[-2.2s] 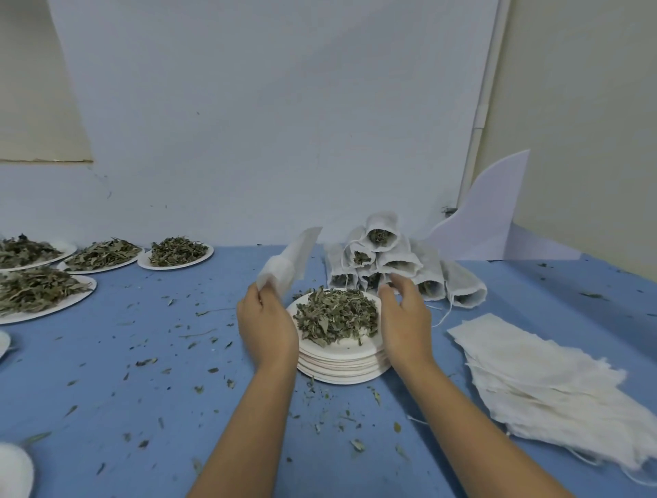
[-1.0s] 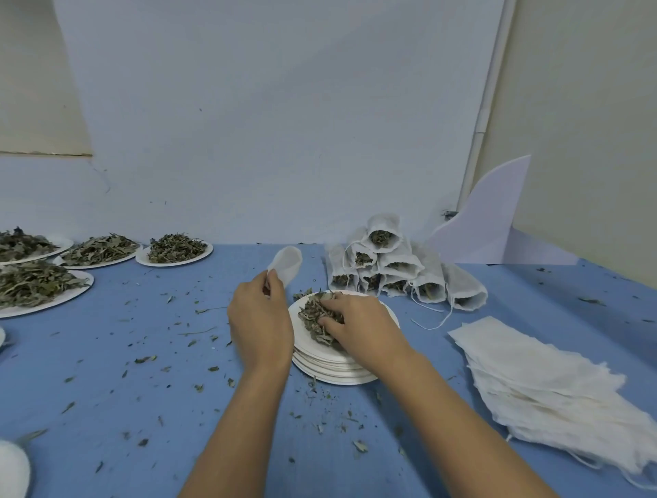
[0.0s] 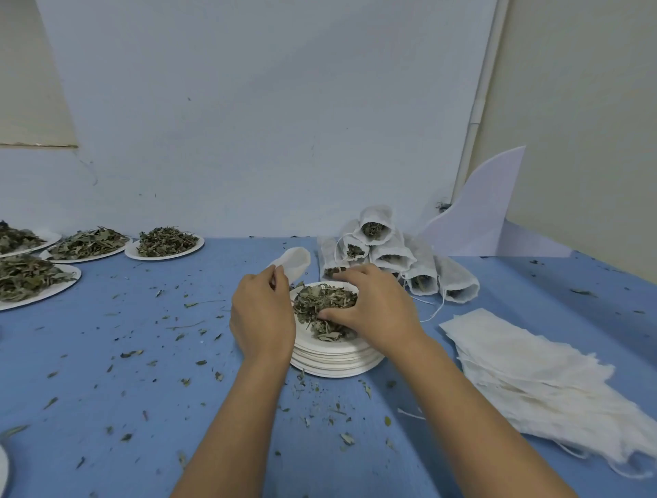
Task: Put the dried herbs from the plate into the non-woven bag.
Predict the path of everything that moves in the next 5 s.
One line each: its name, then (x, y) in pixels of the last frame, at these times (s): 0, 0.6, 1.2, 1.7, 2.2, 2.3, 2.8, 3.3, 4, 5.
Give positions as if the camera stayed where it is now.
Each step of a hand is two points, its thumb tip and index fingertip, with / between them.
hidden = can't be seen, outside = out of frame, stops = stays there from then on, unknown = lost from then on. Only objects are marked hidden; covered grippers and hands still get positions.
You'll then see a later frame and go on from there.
white non-woven drawstring bag: (293, 264) (297, 261) (296, 260) (292, 261) (310, 253) (308, 254) (306, 256) (315, 250) (312, 249) (335, 252)
bunch of dried herbs: (322, 310) (334, 298) (344, 290) (336, 299) (341, 299) (340, 305) (336, 300) (340, 301) (337, 301) (334, 304)
left hand: (271, 265)/(280, 282) (277, 260)/(281, 271) (325, 267)/(330, 272) (310, 271)/(324, 263) (334, 269)/(342, 269) (344, 268)/(339, 270) (337, 267)/(325, 268) (330, 267)/(332, 268) (337, 274)/(327, 268) (314, 269)/(311, 273)
right hand: (316, 307)/(332, 266) (348, 279)/(343, 266) (352, 278)/(344, 262) (342, 270)/(339, 264) (347, 274)/(347, 261) (344, 274)/(338, 266) (349, 278)/(339, 250) (346, 274)/(346, 262) (356, 260)/(356, 243) (341, 274)/(335, 276)

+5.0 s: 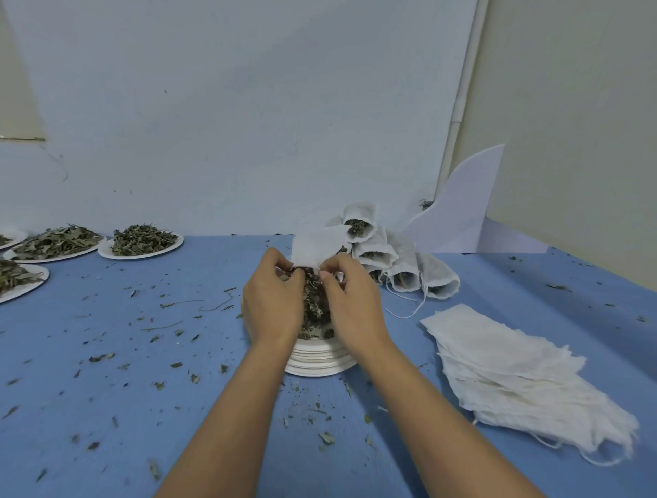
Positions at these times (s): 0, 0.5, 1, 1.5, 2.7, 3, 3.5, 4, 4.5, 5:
white non-woven drawstring bag: (315, 249) (326, 251) (309, 258) (315, 258) (312, 261) (325, 262) (297, 270) (320, 265) (303, 272) (285, 273)
bunch of dried herbs: (315, 302) (324, 291) (311, 303) (311, 303) (313, 310) (317, 307) (306, 320) stops
left hand: (294, 266)/(291, 270) (324, 303)/(322, 263) (291, 282)/(290, 281) (279, 276)/(281, 271) (313, 265)/(302, 263) (320, 276)/(314, 266) (275, 280)/(278, 279) (311, 284)/(308, 261) (320, 275)/(294, 236) (279, 278)/(286, 267)
right hand: (322, 271)/(316, 273) (345, 266)/(339, 269) (324, 274)/(321, 278) (313, 276)/(310, 280) (323, 265)/(320, 269) (339, 262)/(336, 268) (300, 285)/(304, 290) (337, 259)/(332, 263) (322, 274)/(318, 279) (297, 284)/(301, 287)

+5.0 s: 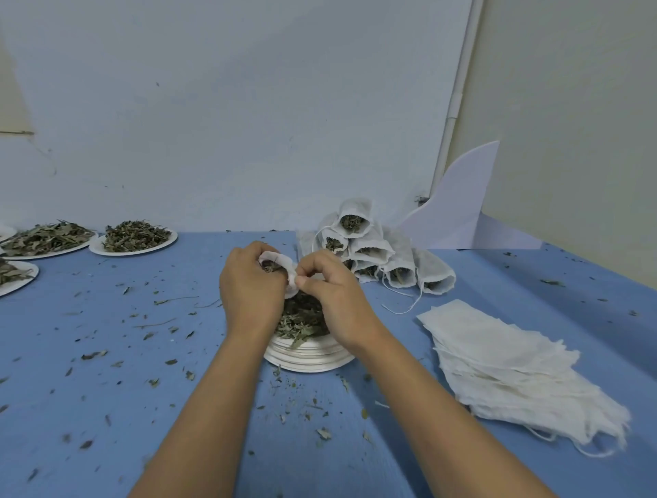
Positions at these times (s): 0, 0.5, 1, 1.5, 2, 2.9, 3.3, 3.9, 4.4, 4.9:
white non-woven drawstring bag: (281, 269) (308, 261) (279, 266) (276, 250) (268, 252) (278, 257) (285, 256) (291, 254) (286, 252) (293, 257)
bunch of dried herbs: (302, 318) (302, 318) (302, 318) (302, 318) (292, 294) (321, 282) (309, 289) (328, 300) (323, 297) (328, 299)
left hand: (275, 274)/(282, 262) (293, 265)/(308, 245) (283, 264)/(278, 253) (251, 254)/(259, 235) (246, 261)/(264, 242) (254, 246)/(250, 231) (268, 248)/(272, 239) (313, 274)/(320, 270) (301, 259)/(311, 246) (310, 264)/(314, 251)
right hand: (294, 280)/(297, 283) (329, 252)/(323, 257) (301, 266)/(298, 268) (268, 333)/(284, 262) (284, 305)/(291, 254) (335, 267)/(334, 255) (315, 278)/(316, 268) (332, 275)/(327, 269) (339, 283)/(325, 275) (335, 280)/(332, 278)

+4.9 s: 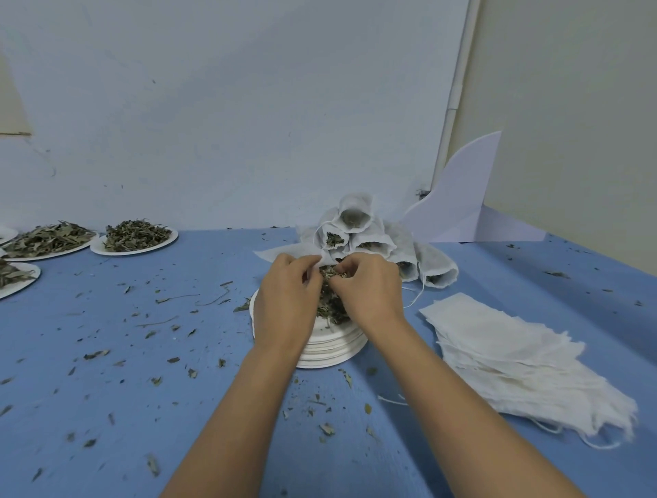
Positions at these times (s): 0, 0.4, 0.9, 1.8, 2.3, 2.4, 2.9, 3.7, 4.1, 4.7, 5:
white non-woven drawstring bag: (294, 253) (290, 256) (288, 257) (311, 257) (305, 254) (305, 256) (313, 266) (296, 265) (298, 265) (278, 259) (264, 249)
bunch of dried herbs: (330, 295) (333, 298) (333, 294) (322, 294) (306, 306) (310, 299) (321, 305) (310, 312) (310, 312) (300, 308) (288, 297)
left hand: (311, 260)/(314, 247) (317, 267)/(324, 252) (336, 283)/(319, 261) (323, 275)/(315, 263) (277, 274)/(283, 269) (292, 264)/(291, 260) (333, 278)/(314, 254) (297, 262)/(285, 253) (297, 262)/(288, 263) (270, 245)/(255, 243) (251, 237)/(239, 241)
right hand: (336, 275)/(333, 274) (333, 268)/(327, 266) (341, 257)/(334, 279) (337, 261)/(332, 256) (305, 278)/(306, 280) (313, 265)/(313, 269) (327, 260)/(326, 268) (314, 264)/(315, 269) (310, 268)/(313, 272) (278, 301)/(308, 249) (270, 312)/(290, 261)

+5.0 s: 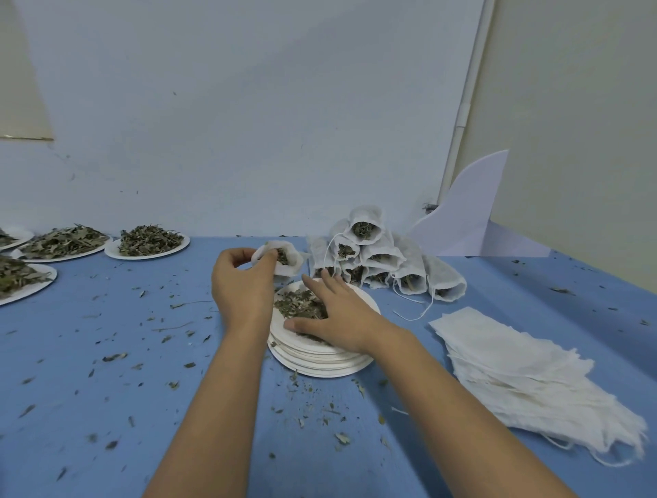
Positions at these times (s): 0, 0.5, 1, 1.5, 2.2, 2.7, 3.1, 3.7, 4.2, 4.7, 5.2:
white non-woven drawstring bag: (281, 259) (271, 251) (283, 256) (286, 260) (291, 266) (297, 268) (309, 272) (294, 282) (287, 286) (305, 280) (323, 272)
bunch of dried herbs: (301, 306) (292, 299) (328, 318) (308, 305) (322, 305) (326, 312) (331, 299) (343, 322) (346, 298) (330, 296) (330, 300)
left hand: (269, 246)/(258, 251) (255, 238)/(245, 247) (266, 243)/(259, 249) (265, 248)/(261, 254) (272, 252)/(268, 257) (279, 253)/(278, 258) (322, 258)/(323, 262) (351, 298)/(344, 280) (339, 293)/(333, 283) (322, 277)/(318, 275) (324, 273)/(319, 269)
right hand: (285, 320)/(303, 270) (272, 303)/(280, 280) (317, 283)/(315, 284) (295, 298)/(327, 279) (304, 304)/(339, 282) (331, 294)/(328, 299) (319, 283)/(325, 282) (335, 294)/(330, 297) (346, 268)/(337, 283) (335, 283)/(326, 281) (337, 277)/(330, 274)

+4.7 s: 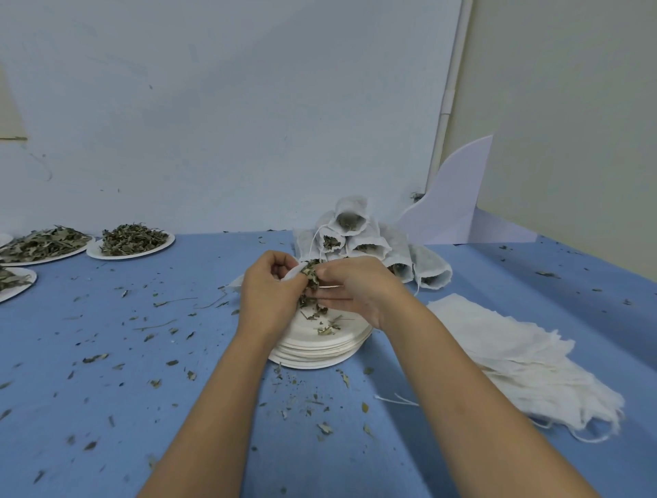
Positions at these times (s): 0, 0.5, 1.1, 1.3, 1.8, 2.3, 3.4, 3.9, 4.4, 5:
white non-woven drawstring bag: (287, 273) (305, 264) (313, 275) (311, 273) (285, 262) (269, 262) (276, 269) (289, 266) stops
bunch of dried herbs: (312, 287) (312, 292) (311, 314) (311, 314) (311, 314) (299, 305) (311, 307) (298, 315) (316, 313) (307, 316)
left hand: (305, 269)/(300, 267) (306, 265)/(300, 261) (296, 274)/(297, 266) (318, 274)/(298, 265) (270, 269)/(273, 269) (259, 262)/(254, 265) (271, 263)/(262, 271) (285, 259)/(271, 261) (283, 264)/(273, 263) (286, 262)/(277, 263)
right hand: (318, 275)/(309, 273) (319, 268)/(312, 265) (327, 261)/(329, 269) (318, 265)/(322, 270) (315, 268)/(308, 260) (295, 303)/(285, 301) (300, 296)/(297, 274) (300, 312)/(303, 318) (304, 289)/(298, 280) (312, 307)/(299, 309)

